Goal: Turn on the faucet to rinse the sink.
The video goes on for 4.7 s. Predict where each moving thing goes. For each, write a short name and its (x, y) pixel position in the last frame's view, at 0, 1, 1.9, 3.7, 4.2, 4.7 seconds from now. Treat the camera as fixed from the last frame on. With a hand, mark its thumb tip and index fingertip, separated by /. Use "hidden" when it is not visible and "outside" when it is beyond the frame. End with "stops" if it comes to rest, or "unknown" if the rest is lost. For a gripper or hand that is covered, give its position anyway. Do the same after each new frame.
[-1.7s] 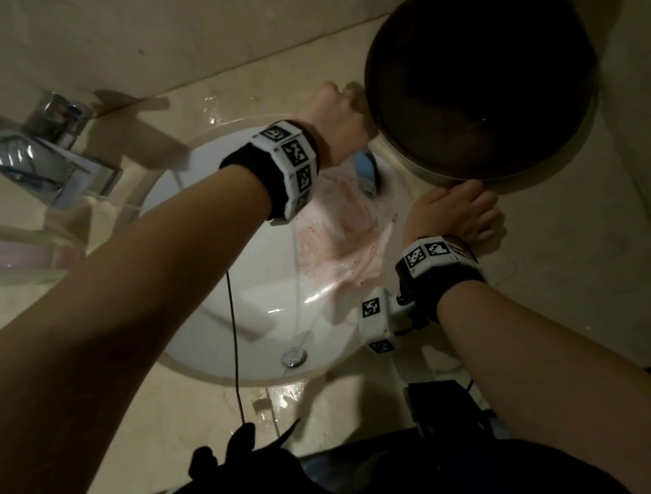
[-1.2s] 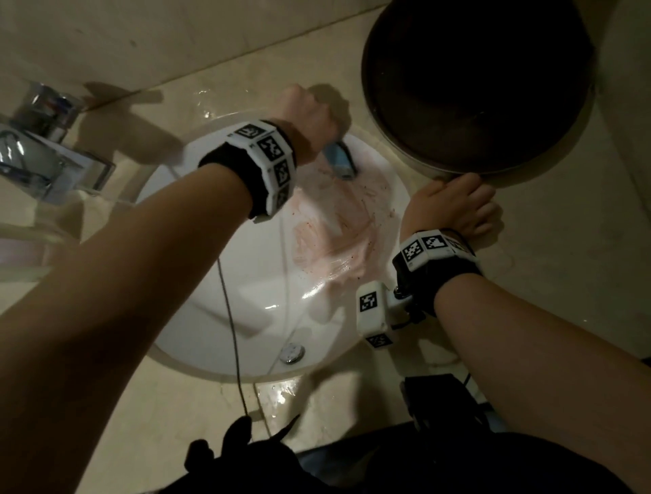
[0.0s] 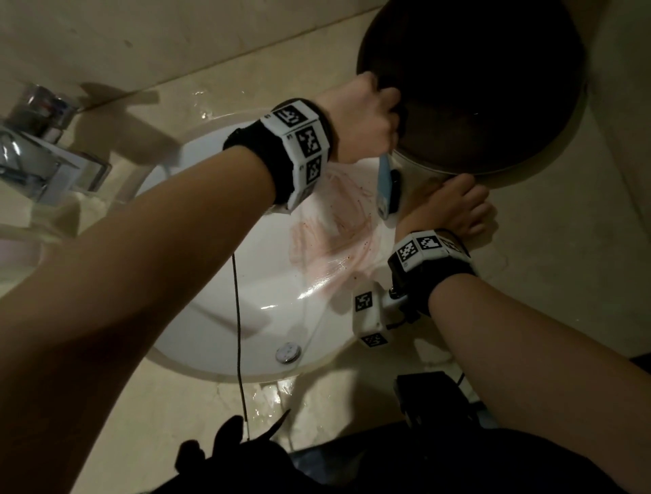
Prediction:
blue scrub brush: (386, 181) (378, 209) (365, 177) (333, 258) (327, 234) (315, 215)
left hand: (356, 141)/(358, 140) (325, 185)/(325, 182) (347, 144)/(347, 154) (292, 263)/(289, 273) (288, 245)/(287, 248) (286, 234)/(294, 238)
right hand: (440, 187)/(451, 188) (449, 199)/(459, 201) stops

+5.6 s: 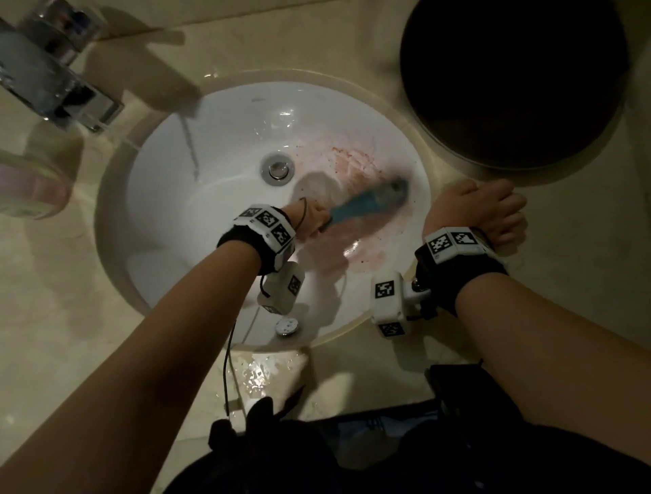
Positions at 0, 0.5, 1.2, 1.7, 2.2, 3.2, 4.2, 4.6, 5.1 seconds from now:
blue scrub brush: (358, 206) (373, 215) (270, 177) (149, 184) (126, 145) (330, 193) (333, 186) (322, 176) (314, 161)
left hand: (319, 216)/(321, 225) (332, 219)/(332, 233) (245, 196)/(249, 212) (171, 224)/(160, 224) (116, 203)/(93, 194) (299, 200)/(291, 219) (309, 208)/(313, 221) (306, 204)/(305, 213) (288, 170)/(275, 171)

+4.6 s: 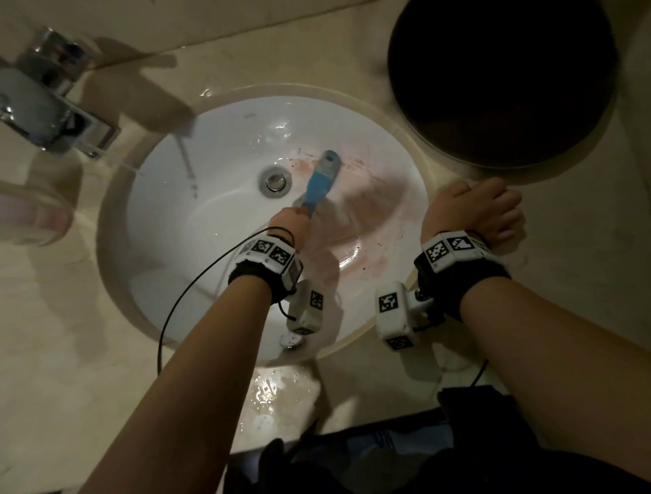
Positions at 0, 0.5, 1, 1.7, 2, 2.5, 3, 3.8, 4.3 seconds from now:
blue scrub brush: (318, 185) (310, 172) (275, 173) (271, 183) (313, 240) (277, 193) (324, 212) (316, 189) (357, 193)
left hand: (304, 215)/(304, 223) (284, 182)/(272, 183) (249, 194)/(246, 195) (242, 199)/(237, 206) (286, 237)/(265, 253) (264, 197)/(237, 217) (303, 221)/(288, 239) (301, 195)/(280, 206) (327, 193)/(326, 204)

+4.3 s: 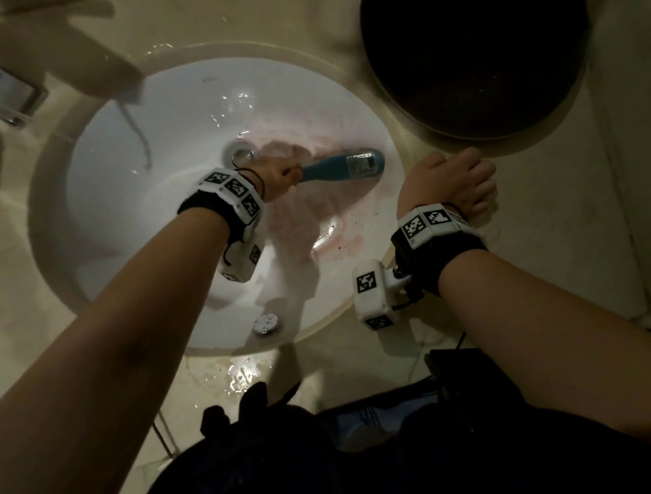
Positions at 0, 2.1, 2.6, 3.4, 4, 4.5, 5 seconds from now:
blue scrub brush: (330, 168) hidden (174, 161) (266, 185) (254, 181) (287, 199) (294, 243)

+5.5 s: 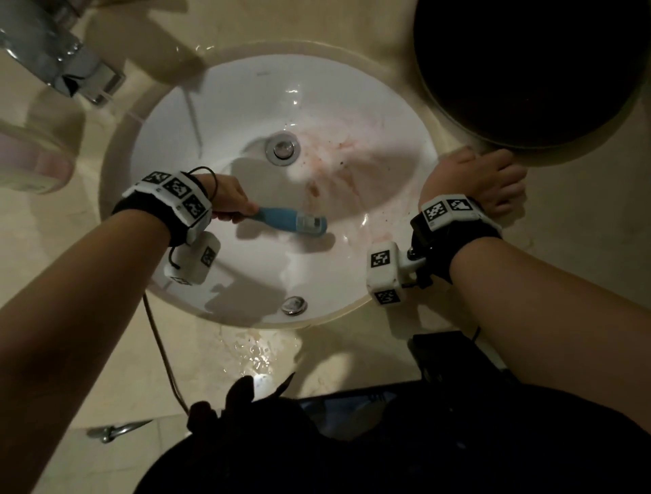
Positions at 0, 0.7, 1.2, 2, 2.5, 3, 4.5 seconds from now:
blue scrub brush: (282, 218) (284, 182) (296, 199) (306, 165) (353, 234) (350, 203) (232, 151)
left hand: (253, 211)/(236, 221) (263, 182)/(244, 199) (273, 196)/(252, 207) (284, 173)/(269, 178) (326, 231)/(308, 237) (325, 200)/(304, 209) (209, 162)/(185, 180)

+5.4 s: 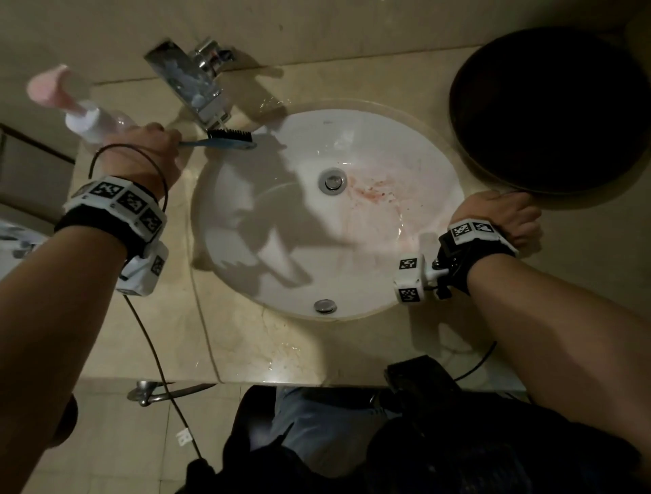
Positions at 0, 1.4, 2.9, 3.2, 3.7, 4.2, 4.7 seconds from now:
blue scrub brush: (215, 143) (404, 226) (431, 204) (391, 161) (417, 146) (388, 224) (372, 181)
left hand: (176, 151)/(168, 147) (378, 213)/(369, 223) (410, 172)/(413, 171) (363, 149)/(362, 147) (388, 125)/(394, 119) (361, 205)/(353, 213) (345, 186)/(341, 186)
right hand: (499, 196)/(514, 203) (514, 203)/(525, 207) stops

